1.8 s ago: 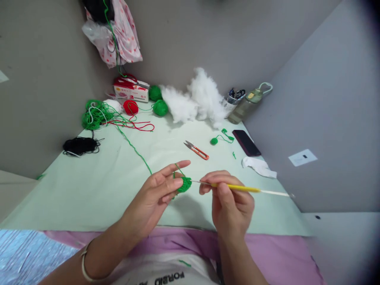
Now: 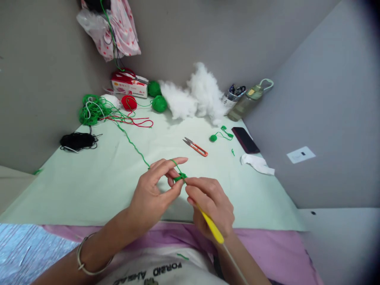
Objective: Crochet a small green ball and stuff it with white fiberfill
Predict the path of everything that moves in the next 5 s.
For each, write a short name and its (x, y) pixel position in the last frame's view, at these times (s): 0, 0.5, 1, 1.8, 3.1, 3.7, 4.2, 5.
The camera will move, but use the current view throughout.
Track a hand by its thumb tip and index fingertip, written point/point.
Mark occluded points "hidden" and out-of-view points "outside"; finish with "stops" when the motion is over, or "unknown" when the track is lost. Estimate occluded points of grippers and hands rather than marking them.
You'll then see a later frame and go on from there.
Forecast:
yellow-handled crochet hook: (210, 225) (230, 180) (229, 174) (222, 177) (223, 179) (217, 211) (224, 186) (221, 169)
small green crochet piece: (180, 178) (184, 183) (184, 187) (188, 185) (184, 183) (182, 179) (186, 183) (186, 184)
left hand: (181, 181)/(187, 163) (188, 177)/(190, 159) (188, 181)/(195, 162) (191, 185)/(188, 153) (187, 178)/(186, 156) (186, 179)/(180, 153) (189, 178)/(190, 159) (188, 183)/(190, 165)
right hand: (191, 195)/(182, 189) (212, 177)/(203, 178) (220, 172)/(210, 177) (205, 175)/(195, 177) (206, 175)/(196, 177) (194, 190)/(183, 185) (197, 180)/(189, 177) (211, 168)/(201, 174)

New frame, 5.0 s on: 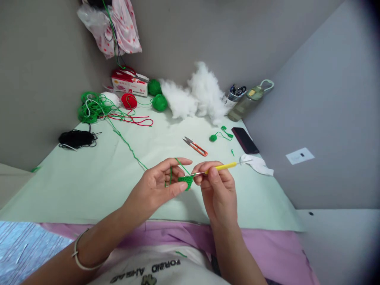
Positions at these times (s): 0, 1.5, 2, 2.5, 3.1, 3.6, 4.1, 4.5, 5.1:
yellow-handled crochet hook: (222, 168) (238, 186) (227, 174) (228, 175) (231, 192) (230, 172) (207, 219) (223, 177) (216, 217)
small green crochet piece: (186, 183) (182, 181) (181, 187) (190, 184) (179, 180) (184, 184) (177, 174) (184, 182) (179, 177)
left hand: (188, 182)/(190, 164) (183, 174)/(188, 158) (188, 182)/(194, 159) (190, 181)/(194, 162) (183, 181)/(186, 160) (186, 180)/(188, 161) (181, 171)/(183, 154) (187, 177)/(191, 162) (184, 178)/(185, 157)
right hand: (211, 166)/(202, 172) (212, 181)/(201, 180) (212, 173)/(202, 178) (211, 173)/(202, 177) (203, 184)/(192, 184) (214, 173)/(201, 177) (190, 194)/(179, 187) (209, 174)/(197, 177) (190, 190)/(181, 184)

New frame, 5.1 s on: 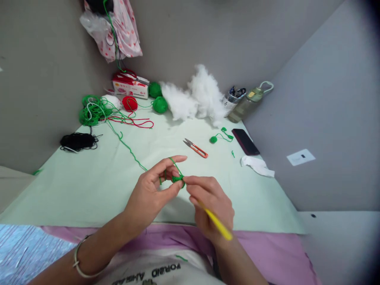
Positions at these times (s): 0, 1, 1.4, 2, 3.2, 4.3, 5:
yellow-handled crochet hook: (216, 221) (220, 185) (226, 172) (231, 180) (228, 179) (230, 178) (223, 181)
small green crochet piece: (179, 180) (188, 187) (184, 186) (183, 185) (187, 183) (183, 184) (184, 185)
left hand: (184, 181)/(185, 159) (187, 180)/(191, 164) (187, 183)/(189, 161) (186, 184)/(187, 163) (189, 182)/(191, 159) (188, 185)/(188, 162) (188, 180)/(191, 163)
right hand: (190, 193)/(181, 188) (202, 177)/(193, 178) (213, 171)/(202, 175) (212, 178)/(200, 181) (209, 178)/(199, 179) (213, 177)/(201, 181) (204, 178)/(196, 177)

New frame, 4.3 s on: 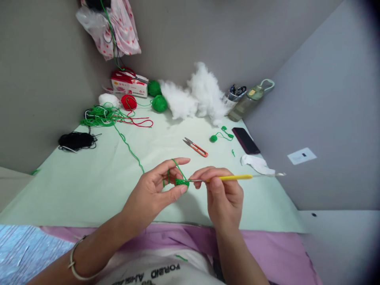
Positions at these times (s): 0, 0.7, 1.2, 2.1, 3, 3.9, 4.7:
yellow-handled crochet hook: (231, 178) (224, 181) (230, 176) (230, 183) (229, 180) (225, 176) (198, 223)
left hand: (188, 185)/(188, 162) (188, 180)/(191, 163) (182, 175)/(189, 163) (185, 183)/(188, 164) stops
right hand: (213, 177)/(202, 181) (205, 177)/(197, 176) (213, 174)/(204, 175) (209, 181)/(198, 182) (212, 180)/(201, 182) (209, 176)/(200, 178) (188, 194)/(179, 189)

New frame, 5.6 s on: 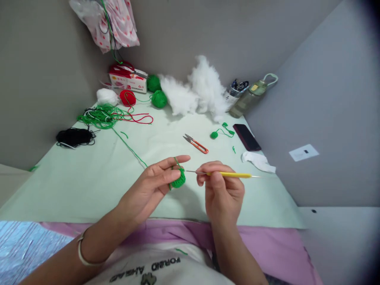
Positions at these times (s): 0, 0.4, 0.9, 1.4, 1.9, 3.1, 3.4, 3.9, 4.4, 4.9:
yellow-handled crochet hook: (230, 175) (219, 165) (229, 175) (205, 223) (262, 189) (241, 189) (234, 182) (234, 170) (244, 191) (225, 244)
small green crochet piece: (179, 179) (184, 184) (180, 181) (182, 176) (181, 183) (193, 201) (188, 194) (182, 187) (181, 184) (176, 179)
left hand: (184, 171)/(188, 160) (187, 183)/(190, 162) (182, 183)/(187, 162) (186, 177)/(186, 153) (192, 175)/(191, 149) (198, 192)/(196, 164) (187, 189)/(190, 162) (186, 186)/(191, 160) (183, 185)/(194, 167) (176, 179)/(184, 160)
right hand: (211, 171)/(201, 172) (208, 165)/(200, 171) (210, 175)/(199, 178) (190, 188)/(181, 184) (236, 178)/(221, 181) (218, 186)/(205, 184) (207, 177)/(197, 177) (222, 169)/(208, 175) (216, 187)/(203, 188) (195, 197)/(184, 203)

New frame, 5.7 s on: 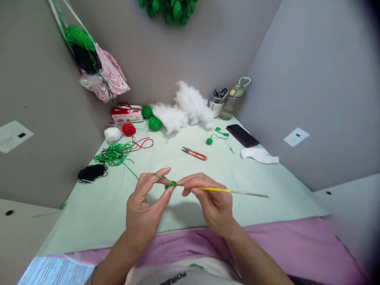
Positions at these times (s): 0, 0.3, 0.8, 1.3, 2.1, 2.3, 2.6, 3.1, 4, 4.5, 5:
yellow-handled crochet hook: (214, 189) (212, 210) (217, 196) (212, 180) (211, 179) (209, 177) (208, 174) (208, 175) (212, 173) (219, 178) (214, 200)
small green crochet piece: (170, 185) (172, 186) (173, 194) (180, 193) (182, 195) (186, 198) (180, 192) (181, 191) (179, 191) (176, 191) (172, 185)
left hand: (172, 186)/(169, 170) (172, 185)/(170, 171) (178, 187)/(176, 167) (182, 186)/(178, 163) (178, 187)/(183, 171) (185, 196)/(183, 168) (181, 194)/(177, 165) (183, 196)/(176, 168) (181, 189)/(177, 164) (180, 188)/(177, 166) (174, 185)/(176, 176)
right hand: (192, 189)/(181, 190) (188, 199)/(176, 198) (193, 193)/(184, 190) (197, 180)/(190, 183) (195, 182)/(189, 182) (197, 179)/(192, 183) (199, 175)/(193, 182) (200, 175)/(192, 181) (202, 173)/(193, 179) (202, 181)/(191, 184) (193, 192)/(182, 193)

